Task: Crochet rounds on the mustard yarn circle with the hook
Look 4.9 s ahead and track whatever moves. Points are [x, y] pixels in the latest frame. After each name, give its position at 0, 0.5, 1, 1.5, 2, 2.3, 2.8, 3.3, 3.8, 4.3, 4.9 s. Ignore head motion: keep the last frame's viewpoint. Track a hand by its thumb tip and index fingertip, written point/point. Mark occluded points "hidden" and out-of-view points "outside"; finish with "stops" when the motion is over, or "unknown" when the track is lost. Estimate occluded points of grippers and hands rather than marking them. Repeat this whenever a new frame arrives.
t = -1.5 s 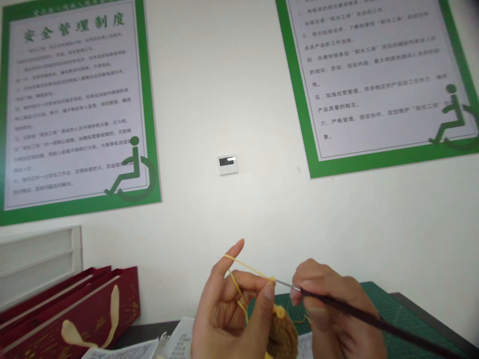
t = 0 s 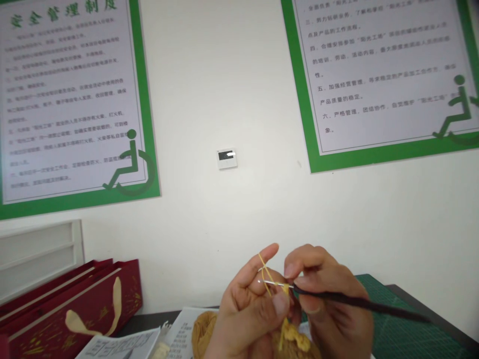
crochet hook with dark red handle: [344, 299] [314, 262] [322, 256] [336, 256] [371, 288] [351, 327] [315, 313] [296, 257] [313, 267] [344, 274] [315, 259]
mustard crochet circle with yellow edging: [292, 341] [289, 339] [290, 329] [288, 333] [284, 330] [287, 333] [281, 330] [281, 324] [282, 323] [286, 342] [289, 329]
left hand: [295, 297]/[277, 247] [293, 287]/[271, 252] [289, 280]/[269, 251] [288, 281]/[269, 254] [283, 277]/[266, 254] [281, 281]/[264, 250] [280, 273]/[258, 243] [281, 274]/[265, 251] [278, 269]/[259, 246] [295, 298]/[278, 255] [290, 283]/[272, 256]
right hand: [310, 297]/[305, 292] [302, 261]/[295, 273] [312, 258]/[302, 264] [326, 261]/[314, 264] [323, 286]/[311, 283] [313, 316]/[304, 300] [291, 294]/[286, 292] [292, 246]/[292, 276] [289, 265]/[292, 276] [329, 275]/[318, 276] [301, 261]/[293, 265]

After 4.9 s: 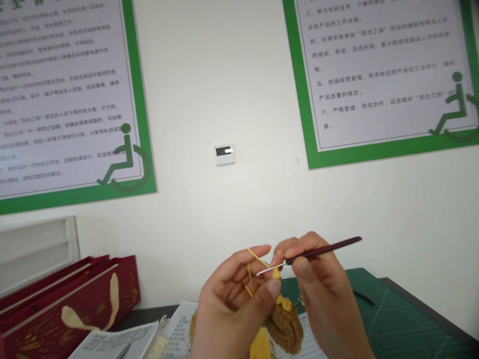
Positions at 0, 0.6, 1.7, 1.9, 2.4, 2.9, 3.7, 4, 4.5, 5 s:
crochet hook with dark red handle: [311, 254] [324, 248] [310, 318] [345, 304] [293, 251] [306, 257] [307, 255] [315, 256] [321, 247] [361, 302]
mustard crochet circle with yellow edging: [284, 323] [277, 312] [273, 308] [272, 304] [274, 302] [273, 309] [282, 318] [281, 310] [274, 301] [274, 302]
left hand: [286, 278]/[268, 252] [280, 274]/[266, 253] [277, 272]/[261, 247] [272, 267]/[254, 243] [278, 272]/[264, 248] [276, 268]/[259, 245] [286, 284]/[271, 260] [283, 276]/[268, 253] [279, 275]/[266, 255] [277, 274]/[263, 253]
right hand: [297, 256]/[289, 260] [315, 252]/[303, 257] [279, 281]/[278, 289] [294, 283]/[289, 281] [286, 241]/[289, 269] [285, 253]/[289, 269] [303, 249]/[297, 271] [291, 261]/[289, 264] [306, 253]/[299, 259] [304, 286]/[293, 286]

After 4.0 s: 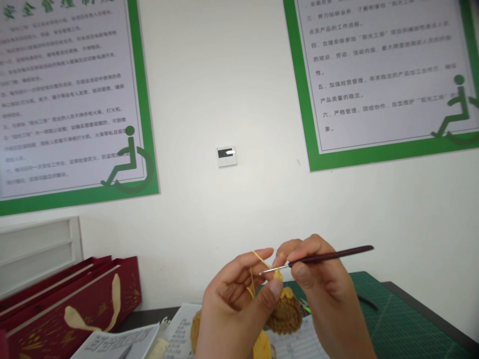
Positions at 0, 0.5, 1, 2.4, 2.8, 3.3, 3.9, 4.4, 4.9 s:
crochet hook with dark red handle: [318, 258] [324, 250] [364, 304] [294, 252] [304, 254] [337, 304] [302, 254] [305, 252] [313, 247]
mustard crochet circle with yellow edging: [284, 311] [277, 302] [277, 304] [270, 296] [277, 304] [275, 295] [274, 286] [276, 289] [266, 291]
left hand: [286, 278]/[271, 254] [282, 276]/[269, 257] [280, 275]/[266, 255] [278, 270]/[264, 245] [277, 270]/[264, 247] unknown
right hand: [294, 263]/[292, 266] [309, 255]/[302, 261] [307, 287]/[296, 287] [287, 242]/[288, 270] [287, 251]/[288, 270] [305, 293]/[300, 290] [281, 253]/[281, 261] [286, 251]/[284, 255] [303, 248]/[296, 255]

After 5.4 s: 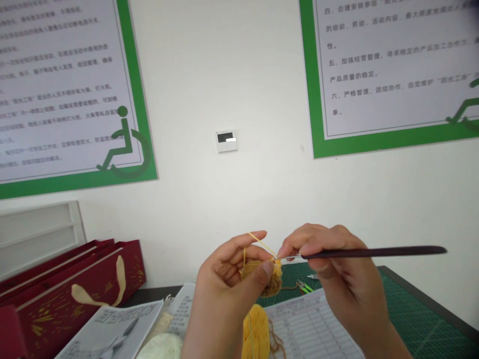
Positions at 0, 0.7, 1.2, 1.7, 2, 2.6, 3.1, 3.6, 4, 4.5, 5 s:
crochet hook with dark red handle: [359, 253] [326, 297] [360, 258] [295, 235] [307, 234] [342, 305] [302, 240] [319, 233] [339, 236] [358, 314] [313, 302]
mustard crochet circle with yellow edging: [264, 276] [276, 286] [264, 270] [267, 274] [268, 275] [290, 305] [267, 282] [267, 281] [266, 283] [266, 283] [266, 271]
left hand: [276, 255]/[265, 234] [278, 260]/[266, 233] [276, 249]/[258, 222] [284, 254]/[271, 228] [278, 250]/[265, 228] [305, 279]/[288, 239] [288, 267]/[274, 238] [288, 263]/[269, 235] [284, 263]/[270, 239] [281, 263]/[269, 237] [287, 264]/[270, 230]
right hand: [311, 254]/[303, 258] [281, 276]/[283, 277] [314, 251]/[304, 253] [288, 224]/[290, 255] [293, 229]/[295, 252] [309, 288]/[301, 291] [294, 235]/[291, 255] [307, 236]/[298, 243] [317, 246]/[308, 249] [298, 294]/[289, 301] [293, 264]/[292, 269]

